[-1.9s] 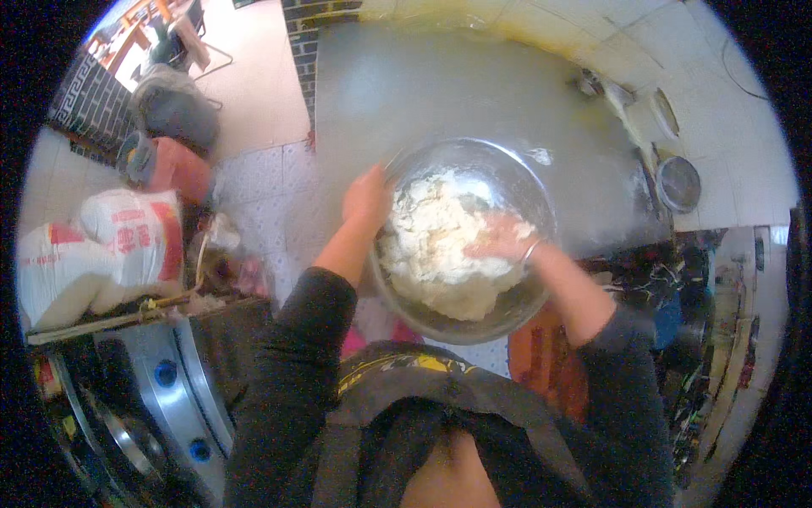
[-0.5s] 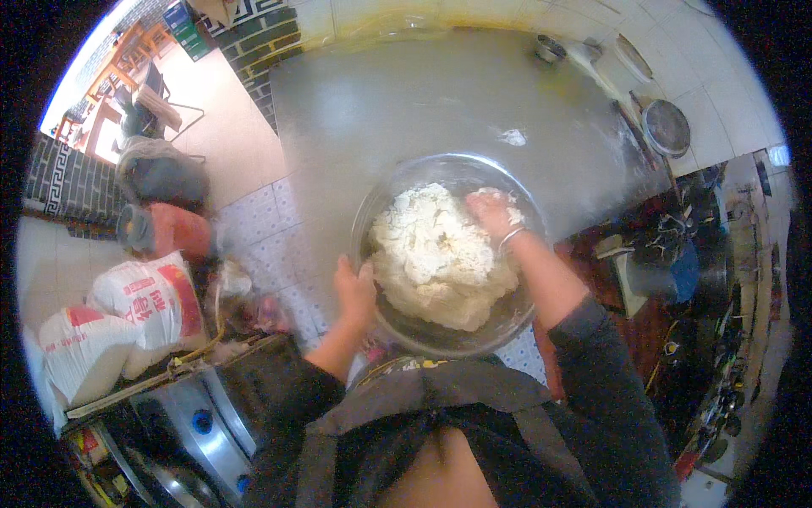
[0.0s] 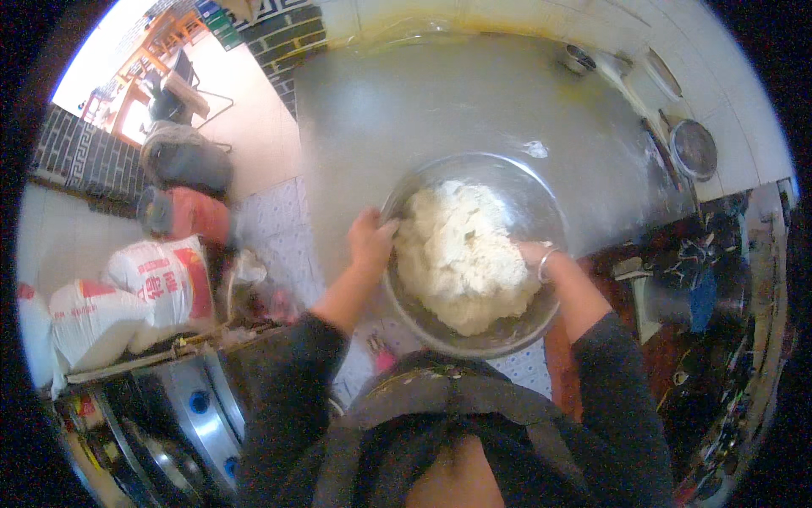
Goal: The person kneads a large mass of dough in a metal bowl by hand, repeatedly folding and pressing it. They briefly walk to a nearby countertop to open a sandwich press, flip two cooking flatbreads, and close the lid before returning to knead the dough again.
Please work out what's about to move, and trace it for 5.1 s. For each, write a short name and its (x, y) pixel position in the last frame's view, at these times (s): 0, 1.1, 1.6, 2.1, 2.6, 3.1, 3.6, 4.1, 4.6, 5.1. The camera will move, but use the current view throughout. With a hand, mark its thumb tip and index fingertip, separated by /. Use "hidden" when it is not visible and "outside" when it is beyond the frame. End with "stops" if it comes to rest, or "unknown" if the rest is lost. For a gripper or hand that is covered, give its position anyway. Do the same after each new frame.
large metal mixing bowl: (475, 254) (485, 248) (480, 248) (484, 243) (484, 243) (490, 232) (489, 238) (489, 236) (490, 231) (475, 241)
large mass of dough: (462, 258) (465, 246) (473, 253) (469, 243) (474, 255) (479, 241) (479, 263) (481, 248) (482, 230) (466, 241)
left hand: (395, 227)/(379, 214) (413, 204)/(403, 190) (410, 212)/(398, 209) (407, 209)/(392, 212) (410, 213)/(396, 219) (414, 189)/(403, 198) (412, 192)/(401, 196) (419, 194)/(406, 203) (410, 220)/(394, 216) (399, 191)/(387, 189)
right hand: (504, 244)/(503, 250) (466, 267)/(479, 259) (464, 251)/(473, 244) (510, 218)/(517, 208) (494, 177)/(488, 190) (457, 190)/(458, 195) (502, 298)/(504, 287) (495, 271)/(499, 262) (479, 244)/(487, 231) (469, 170)/(474, 168)

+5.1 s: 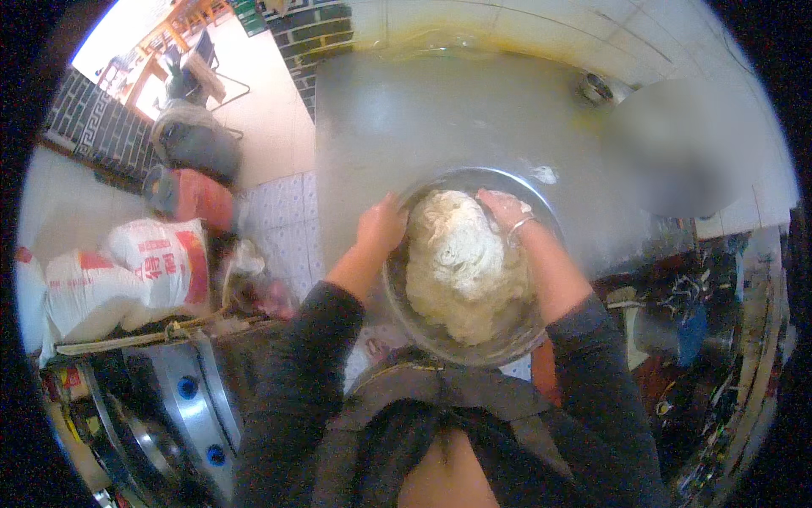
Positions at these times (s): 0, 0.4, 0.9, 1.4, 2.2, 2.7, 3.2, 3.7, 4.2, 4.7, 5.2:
large metal mixing bowl: (473, 267) (472, 267) (472, 270) (472, 273) (476, 270) (464, 274) (470, 268) (472, 272) (466, 270) (468, 267) (457, 266)
large mass of dough: (464, 265) (459, 270) (465, 286) (478, 280) (460, 268) (463, 274) (452, 289) (464, 289) (469, 268) (451, 264) (455, 267)
left hand: (406, 209)/(395, 205) (393, 244)/(380, 245) (396, 235)/(383, 235) (404, 241)/(392, 241) (400, 278)/(388, 271) (400, 226)/(387, 225) (401, 215)/(392, 210) (406, 219)/(395, 216) (403, 233)/(392, 226) (390, 282)/(377, 276) (395, 222)/(382, 216)
right hand: (476, 197)/(482, 194) (446, 217)/(443, 207) (457, 316)/(471, 273) (462, 307)/(464, 304) (463, 250)/(471, 231) (483, 194)/(471, 204) (449, 292)/(450, 261) (460, 320)/(471, 314) (455, 271)/(458, 269) (465, 245)/(464, 225) (451, 186)/(446, 202)

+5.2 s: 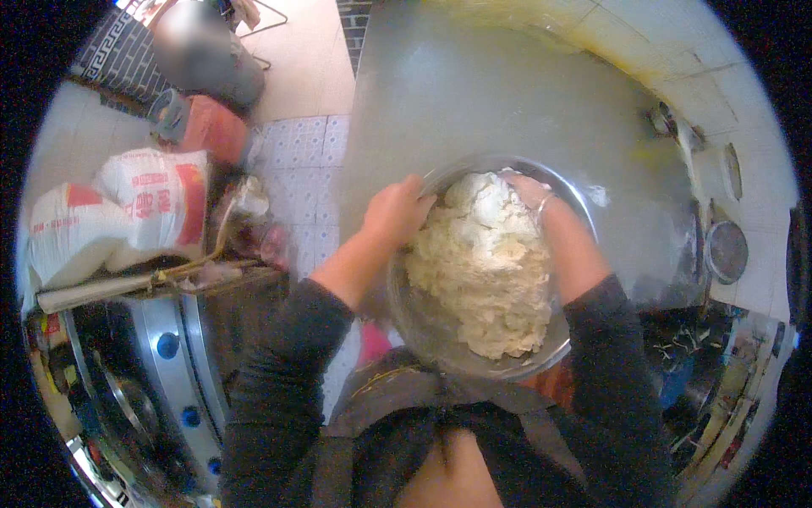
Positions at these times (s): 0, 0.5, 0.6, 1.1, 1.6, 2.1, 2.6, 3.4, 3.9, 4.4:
large metal mixing bowl: (490, 267) (492, 266) (493, 265) (496, 268) (500, 268) (491, 254) (479, 239) (490, 245) (487, 242) (499, 258)
large mass of dough: (483, 263) (480, 288) (480, 290) (486, 266) (489, 250) (500, 269) (477, 234) (481, 239) (490, 251) (502, 256)
left hand: (432, 200)/(416, 189) (431, 191)/(418, 181) (433, 190)/(421, 179) (435, 197)/(421, 188) (432, 197)/(415, 182) (410, 293)/(380, 262) (394, 220)/(399, 195) (409, 317)/(412, 299) (387, 296)/(397, 282) (415, 223)/(415, 220)
right hand: (501, 173)/(490, 188) (495, 283)/(496, 263) (503, 311)/(508, 295) (483, 292)/(488, 281) (475, 262)/(486, 255) (515, 301)/(540, 273) (500, 267)/(507, 270) (501, 282)/(513, 279) (498, 305)/(504, 295) (577, 229)/(567, 222)

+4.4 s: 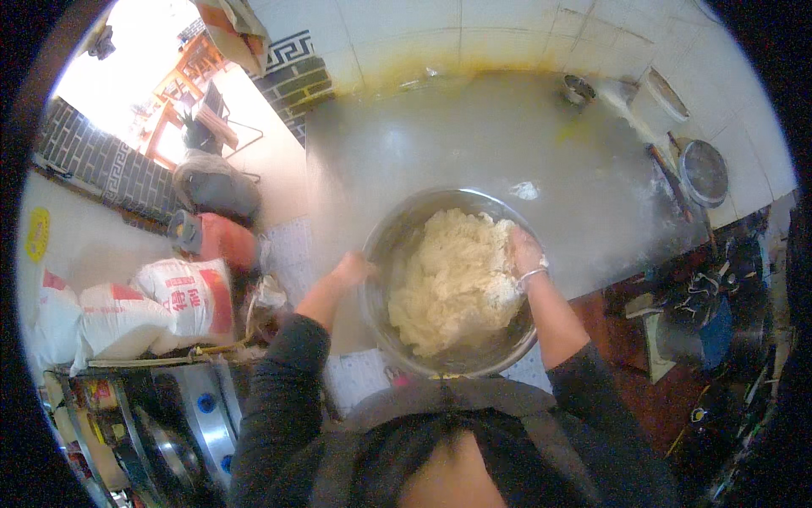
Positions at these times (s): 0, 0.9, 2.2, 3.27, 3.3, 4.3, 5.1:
large metal mixing bowl: (453, 282) (460, 278) (460, 289) (454, 283) (455, 281) (462, 283) (469, 293)
large mass of dough: (455, 279) (455, 279) (473, 292) (451, 283) (453, 282) (455, 315) (483, 306)
left hand: (373, 273)/(374, 272) (387, 255)/(377, 265) (397, 263)/(389, 272) (390, 260)/(382, 264) (390, 259)/(382, 263) (392, 253)/(385, 255) (402, 264)/(393, 267)
right hand: (511, 231)/(506, 229) (467, 210)/(455, 227) (471, 301)/(476, 300) (492, 257)/(494, 259) (494, 249)/(495, 251) (445, 344)/(448, 309) (433, 300)/(438, 295)

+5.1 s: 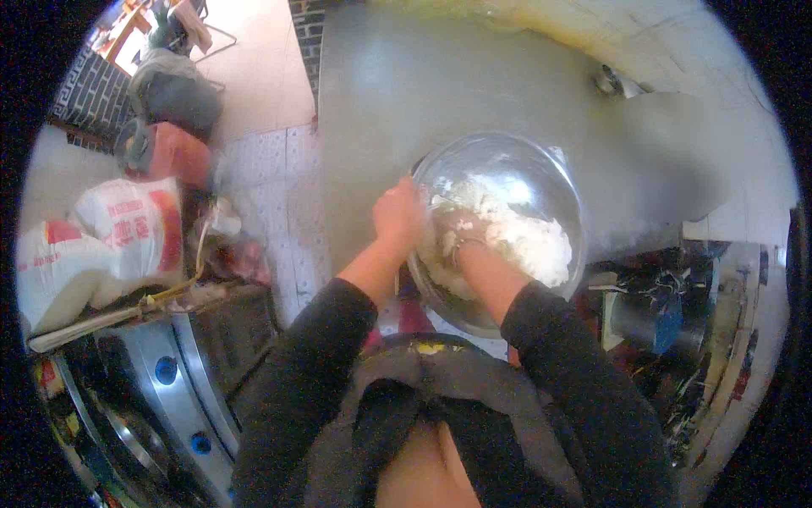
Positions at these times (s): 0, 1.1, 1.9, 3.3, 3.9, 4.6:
left hand: (423, 192)/(408, 194) (433, 181)/(415, 182) (428, 189)/(413, 195) (424, 178)/(410, 177) (433, 185)/(418, 187) (430, 182)/(416, 180)
right hand: (443, 236)/(446, 231) (515, 292)/(519, 264) (496, 229)/(498, 230) (510, 257)/(525, 230) (486, 239)/(487, 236) (525, 219)/(532, 213)

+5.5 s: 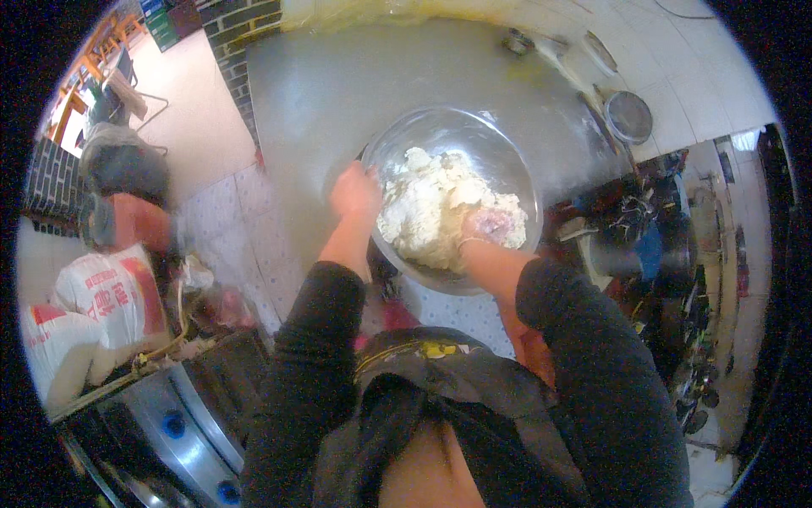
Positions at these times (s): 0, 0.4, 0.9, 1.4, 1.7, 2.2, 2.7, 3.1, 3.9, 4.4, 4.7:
left hand: (374, 169)/(361, 176) (374, 171)/(360, 176) (373, 172)/(362, 179) (367, 172)/(356, 173) (373, 174)/(359, 176) (374, 174)/(362, 179) (376, 177)/(363, 180) (376, 181)/(363, 183) (368, 180)/(353, 189) stops
right hand: (492, 239)/(498, 230) (476, 256)/(475, 250) (489, 195)/(490, 189) (485, 197)/(479, 209) (507, 199)/(492, 208) (461, 245)/(472, 223) (436, 221)/(437, 215) (426, 210)/(428, 196) (484, 180)/(466, 190) (458, 185)/(448, 205) (465, 190)/(447, 199)

